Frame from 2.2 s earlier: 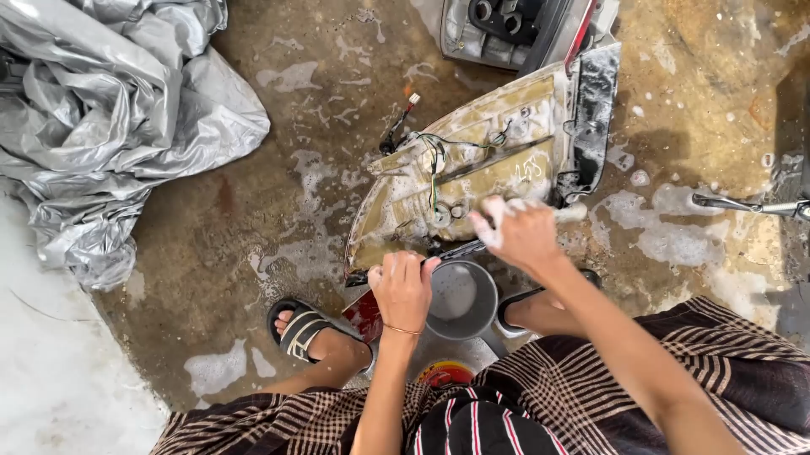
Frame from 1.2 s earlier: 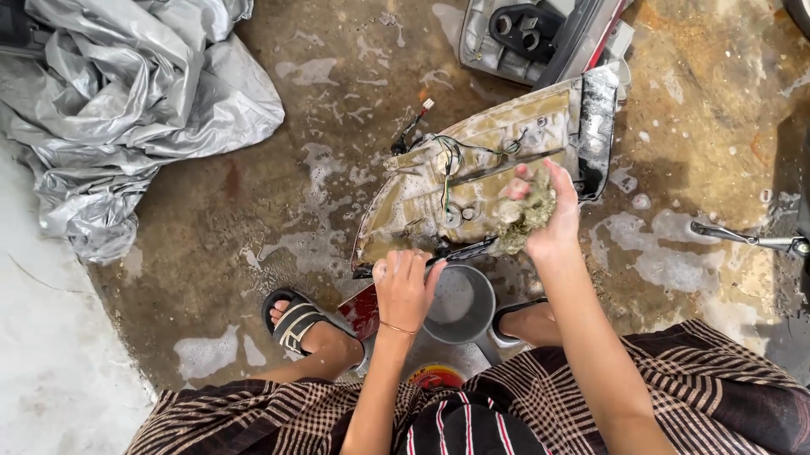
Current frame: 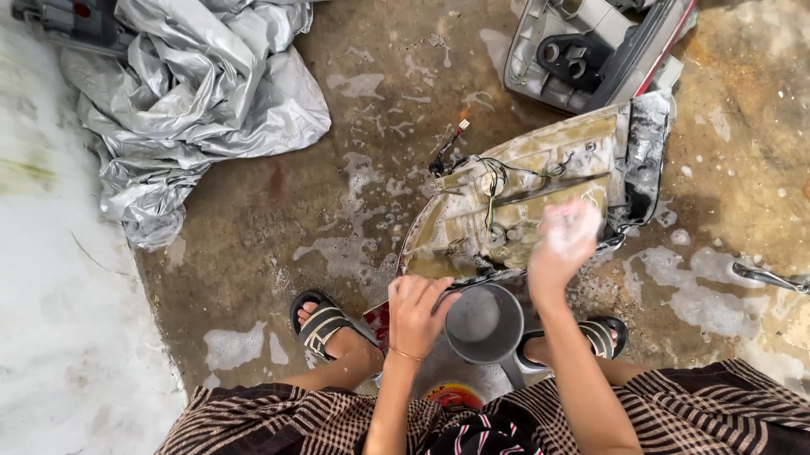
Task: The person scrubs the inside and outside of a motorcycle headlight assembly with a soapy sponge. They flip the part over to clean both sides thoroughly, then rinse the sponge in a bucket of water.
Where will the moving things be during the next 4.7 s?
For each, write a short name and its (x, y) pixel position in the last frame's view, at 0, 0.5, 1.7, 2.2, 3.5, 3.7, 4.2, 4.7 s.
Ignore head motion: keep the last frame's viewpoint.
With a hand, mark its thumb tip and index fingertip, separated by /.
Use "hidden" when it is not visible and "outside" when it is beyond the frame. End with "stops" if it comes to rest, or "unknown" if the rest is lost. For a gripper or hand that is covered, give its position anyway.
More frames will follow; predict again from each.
greenish scrubbing sponge: (567, 225) (490, 266) (424, 269) (485, 234) (577, 188) (576, 193) (610, 192) (608, 185)
left hand: (459, 293)/(449, 281) (398, 266)/(441, 259) (403, 270)/(429, 266) (409, 280)/(421, 271) (431, 298)/(413, 261) (434, 299)/(416, 253) (432, 299)/(412, 253) (428, 302)/(409, 259)
right hand: (547, 206)/(556, 219) (413, 277)/(435, 272) (442, 284)/(438, 284) (515, 167)/(483, 202) (565, 199)/(585, 195) (566, 210)/(588, 203) (618, 171)/(606, 172) (594, 190)/(586, 185)

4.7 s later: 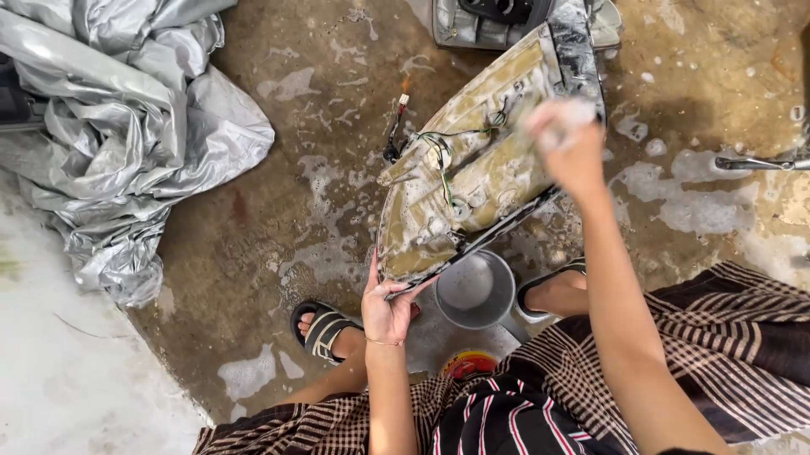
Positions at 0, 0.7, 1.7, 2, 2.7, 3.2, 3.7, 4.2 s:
greenish scrubbing sponge: (547, 124) (528, 124) (581, 98) (535, 68) (505, 144) (493, 153) (463, 127) (481, 125)
right hand: (534, 133)/(524, 130) (504, 146)/(526, 146) (598, 69)/(587, 96) (530, 49)/(514, 74) (456, 162)/(484, 151) (478, 129)/(485, 149) (428, 139)/(439, 119) (461, 148)/(459, 119)

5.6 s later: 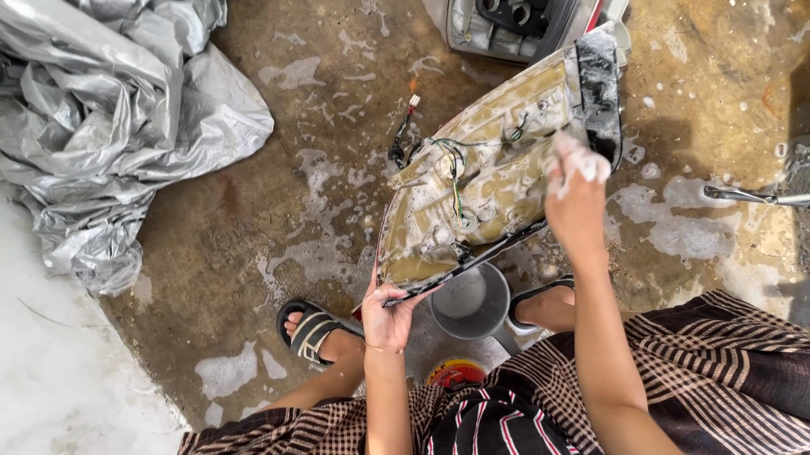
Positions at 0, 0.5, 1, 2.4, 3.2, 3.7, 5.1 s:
greenish scrubbing sponge: (570, 149) (561, 150) (538, 164) (572, 153) (570, 156) (509, 185) (412, 232)
right hand: (556, 157)/(552, 153) (552, 161)/(552, 139) (532, 167)/(523, 167) (590, 161)/(582, 143) (563, 170)/(569, 145) (478, 198)/(489, 181) (406, 258)/(406, 247)

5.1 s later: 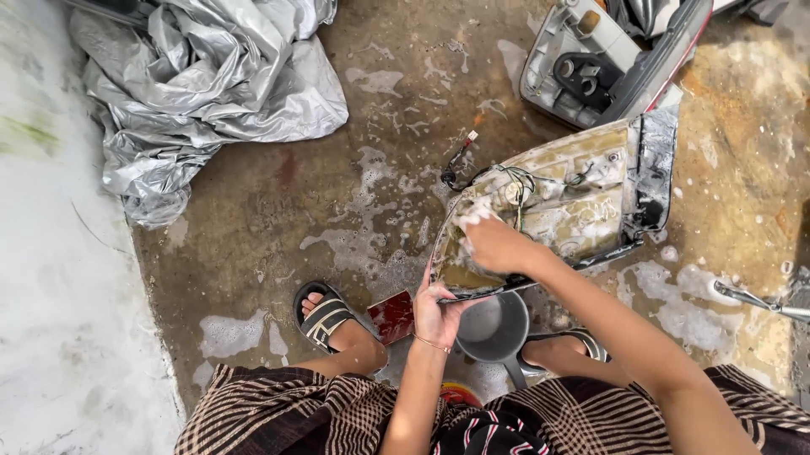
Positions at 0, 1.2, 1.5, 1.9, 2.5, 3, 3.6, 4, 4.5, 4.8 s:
soapy beige headlight assembly: (557, 202) (562, 207) (560, 211) (559, 200) (578, 199) (581, 206) (589, 203) (588, 206) (653, 201) (653, 201)
greenish scrubbing sponge: (476, 235) (481, 175) (472, 188) (470, 185) (461, 222) (490, 219) (448, 214) (490, 255) (616, 276) (661, 291)
left hand: (449, 299)/(435, 261) (457, 302)/(437, 253) (453, 300)/(436, 255) (452, 300)/(436, 256) (411, 251)/(418, 232) (504, 223)/(488, 179) (436, 229)/(441, 206) (462, 275)/(504, 258) (584, 292)/(639, 262) (682, 313)/(673, 262)
right hand: (466, 256)/(464, 249) (473, 168)/(458, 164) (445, 176)/(467, 193) (449, 179)/(465, 196) (438, 236)/(430, 224) (544, 292)/(549, 267) (551, 281)/(554, 267) (555, 285)/(554, 272) (659, 266)/(618, 231) (681, 261)/(669, 268)

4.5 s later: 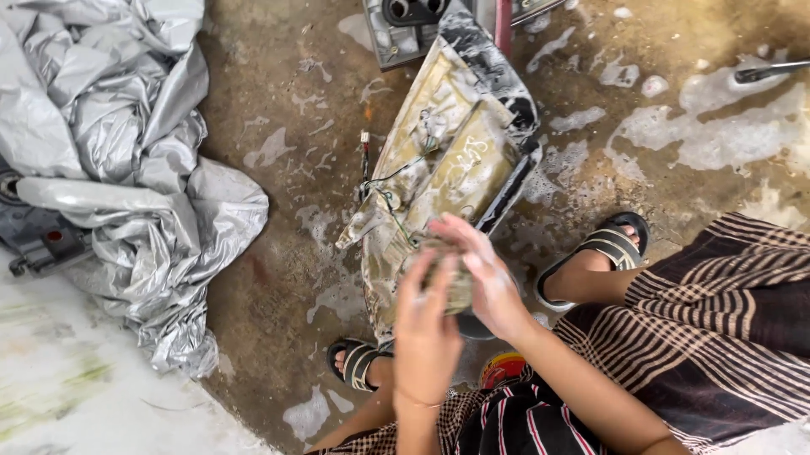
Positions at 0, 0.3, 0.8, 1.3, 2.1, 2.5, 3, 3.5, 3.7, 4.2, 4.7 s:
soapy beige headlight assembly: (443, 171) (443, 171) (441, 180) (435, 176) (416, 194) (422, 192) (418, 198) (386, 210) (393, 211) (382, 217) (393, 200)
greenish scrubbing sponge: (448, 278) (535, 238) (554, 106) (543, 100) (512, 288) (509, 307) (524, 319) (479, 321) (436, 289) (451, 270) (482, 264)
left hand: (443, 301)/(453, 257) (522, 284)/(485, 236) (498, 231)/(482, 211) (460, 257)/(458, 235) (364, 220)/(364, 223) (378, 207)/(373, 208) (352, 226)/(355, 204) (411, 282)/(389, 288) (407, 282)/(426, 280) (401, 270)/(425, 275) (412, 266)/(456, 261)
right hand: (465, 256)/(443, 218) (535, 195)/(532, 207) (557, 55)/(550, 63) (514, 73)/(527, 60) (526, 254)/(530, 260) (518, 279)/(531, 296) (551, 270)/(528, 300) (497, 265)/(481, 302) (449, 285)/(446, 280) (443, 296)/(447, 287) (449, 286)/(466, 286)

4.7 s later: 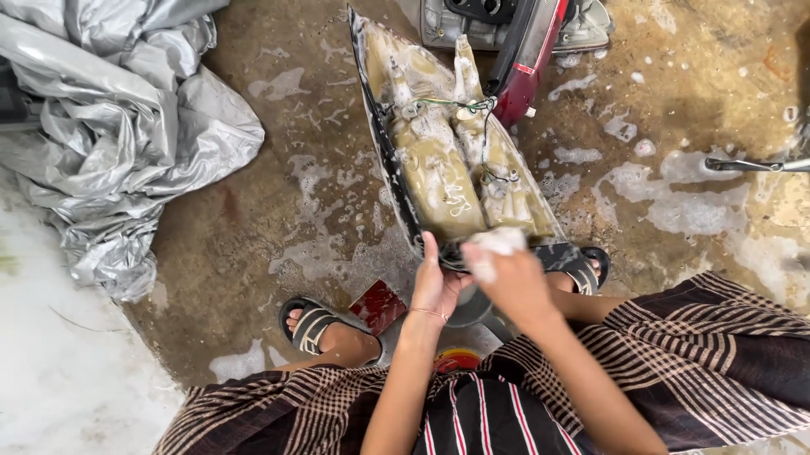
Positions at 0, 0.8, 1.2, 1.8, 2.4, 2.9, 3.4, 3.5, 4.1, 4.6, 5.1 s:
greenish scrubbing sponge: (496, 246) (503, 249) (566, 239) (470, 239) (451, 236) (518, 230) (504, 237) (527, 228) (530, 251) (536, 251) (582, 243)
left hand: (426, 232)/(466, 240) (461, 266)/(463, 262) (453, 270)/(454, 269) (454, 269)/(455, 265) (450, 270)/(455, 266) (457, 274)/(461, 247) (462, 266)/(452, 257) (472, 270)/(465, 263) (454, 290)/(448, 276) (447, 294)/(443, 278) (454, 287)/(448, 271)
right hand: (459, 258)/(474, 264) (474, 270)/(496, 267) (542, 230)/(554, 231) (449, 267)/(465, 263) (408, 249)/(439, 259) (484, 223)/(510, 242) (481, 260)/(494, 253) (507, 251)/(525, 244) (492, 266)/(515, 270) (515, 232)/(520, 240) (598, 217)/(584, 224)

